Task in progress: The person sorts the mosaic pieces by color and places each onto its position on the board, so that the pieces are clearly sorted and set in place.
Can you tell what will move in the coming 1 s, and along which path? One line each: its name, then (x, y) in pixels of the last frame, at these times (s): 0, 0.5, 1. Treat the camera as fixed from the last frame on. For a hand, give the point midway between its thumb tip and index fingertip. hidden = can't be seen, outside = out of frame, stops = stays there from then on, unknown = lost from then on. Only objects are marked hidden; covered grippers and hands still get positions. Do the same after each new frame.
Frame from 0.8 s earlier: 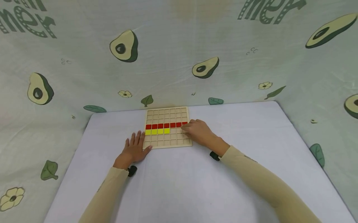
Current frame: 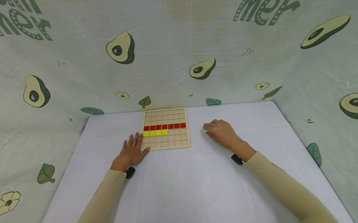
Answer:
right hand: (206, 132) (221, 130) (233, 129)

